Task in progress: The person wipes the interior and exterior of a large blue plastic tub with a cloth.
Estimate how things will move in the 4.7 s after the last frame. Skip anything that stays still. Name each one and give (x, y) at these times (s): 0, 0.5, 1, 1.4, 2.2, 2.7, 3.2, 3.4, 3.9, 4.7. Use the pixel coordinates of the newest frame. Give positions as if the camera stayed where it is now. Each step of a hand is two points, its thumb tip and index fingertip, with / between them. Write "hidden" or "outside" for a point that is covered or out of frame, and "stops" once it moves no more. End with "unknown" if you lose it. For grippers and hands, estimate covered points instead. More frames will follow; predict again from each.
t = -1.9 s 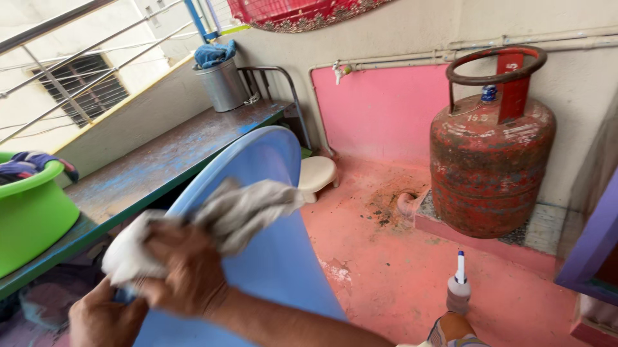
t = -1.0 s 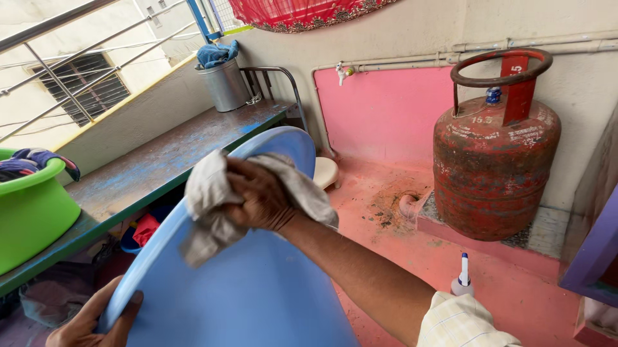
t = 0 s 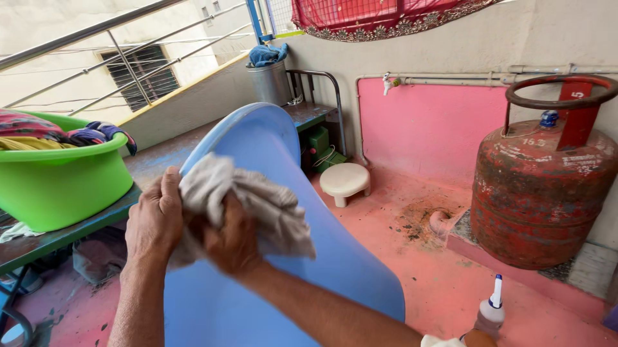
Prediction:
large blue plastic tub: (275, 255) (263, 248) (253, 242) (258, 259) (279, 248) (292, 251) (262, 246) (277, 240) (274, 239) (267, 249)
light grey wiping cloth: (237, 202) (265, 163) (280, 150) (254, 170) (235, 211) (200, 192) (229, 158) (177, 201) (169, 198) (245, 157)
left hand: (173, 170)/(179, 185) (160, 201)/(163, 203) (145, 216)/(144, 210) (159, 208)/(155, 205) (143, 199)/(148, 210) (194, 202)/(186, 208) (163, 219)/(165, 210) (170, 224)/(165, 221) (168, 192)/(157, 189) (188, 183)/(184, 206)
right hand: (202, 216)/(203, 188) (237, 171)/(239, 152) (266, 153)/(267, 138) (255, 155)/(255, 140) (228, 222)/(217, 204) (196, 199)/(193, 169) (239, 139)/(245, 124) (197, 170)/(199, 148) (222, 155)/(221, 139) (245, 143)/(253, 123)

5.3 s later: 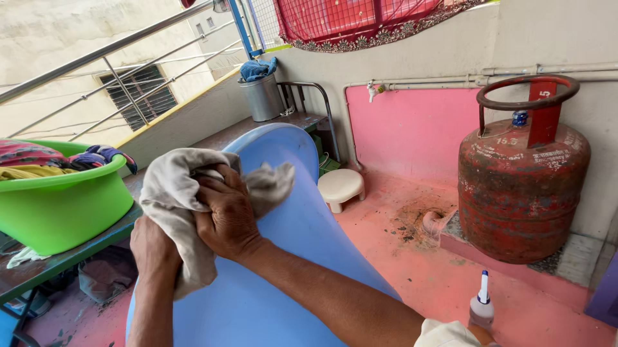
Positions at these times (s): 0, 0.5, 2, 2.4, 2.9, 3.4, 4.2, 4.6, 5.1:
large blue plastic tub: (266, 251) (279, 249) (257, 256) (267, 247) (263, 264) (264, 263) (273, 249) (270, 258) (285, 272)
light grey wiping cloth: (193, 198) (207, 219) (247, 181) (210, 215) (237, 183) (236, 220) (211, 221) (235, 205) (272, 183)
left hand: (181, 192)/(184, 206) (175, 188)/(194, 221) (138, 208)/(173, 205) (135, 199)/(175, 203) (164, 186)/(192, 200) (211, 185)/(201, 193) (176, 196)/(189, 201) (200, 211)/(202, 199) (204, 220)/(199, 204)
right hand: (210, 197)/(202, 184) (243, 187)/(232, 172) (253, 154)/(253, 147) (207, 223)/(192, 208) (229, 191)/(225, 177) (234, 228)/(240, 200) (237, 194)/(228, 181) (258, 196)/(240, 179) (285, 166)/(266, 158)

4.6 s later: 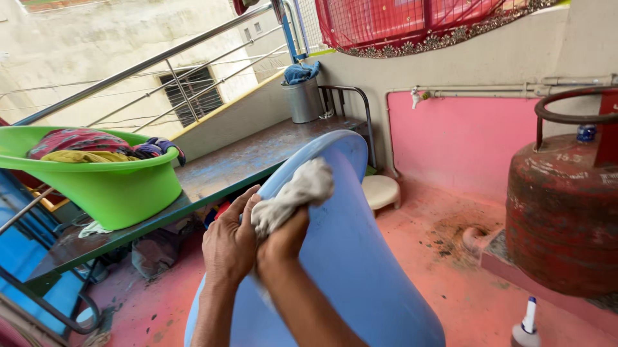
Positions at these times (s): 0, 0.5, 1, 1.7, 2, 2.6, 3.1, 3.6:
large blue plastic tub: (323, 255) (338, 271) (361, 286) (368, 287) (350, 284) (367, 282) (323, 280) (311, 269)
light grey wiping cloth: (290, 200) (328, 181) (345, 222) (350, 216) (336, 183) (365, 180) (317, 229) (313, 202)
left hand: (262, 203)/(262, 192) (266, 212)/(260, 197) (291, 226)/(286, 205) (321, 210)/(314, 195) (314, 200)/(308, 187) (307, 205)/(303, 189) (307, 166)/(289, 192) (312, 154)/(300, 181)
right hand: (312, 193)/(296, 176) (343, 166)/(323, 156) (363, 179)/(343, 178) (362, 146)/(345, 154) (354, 143)/(354, 153) (384, 122)/(375, 128) (348, 143)/(331, 151) (346, 141)/(327, 145)

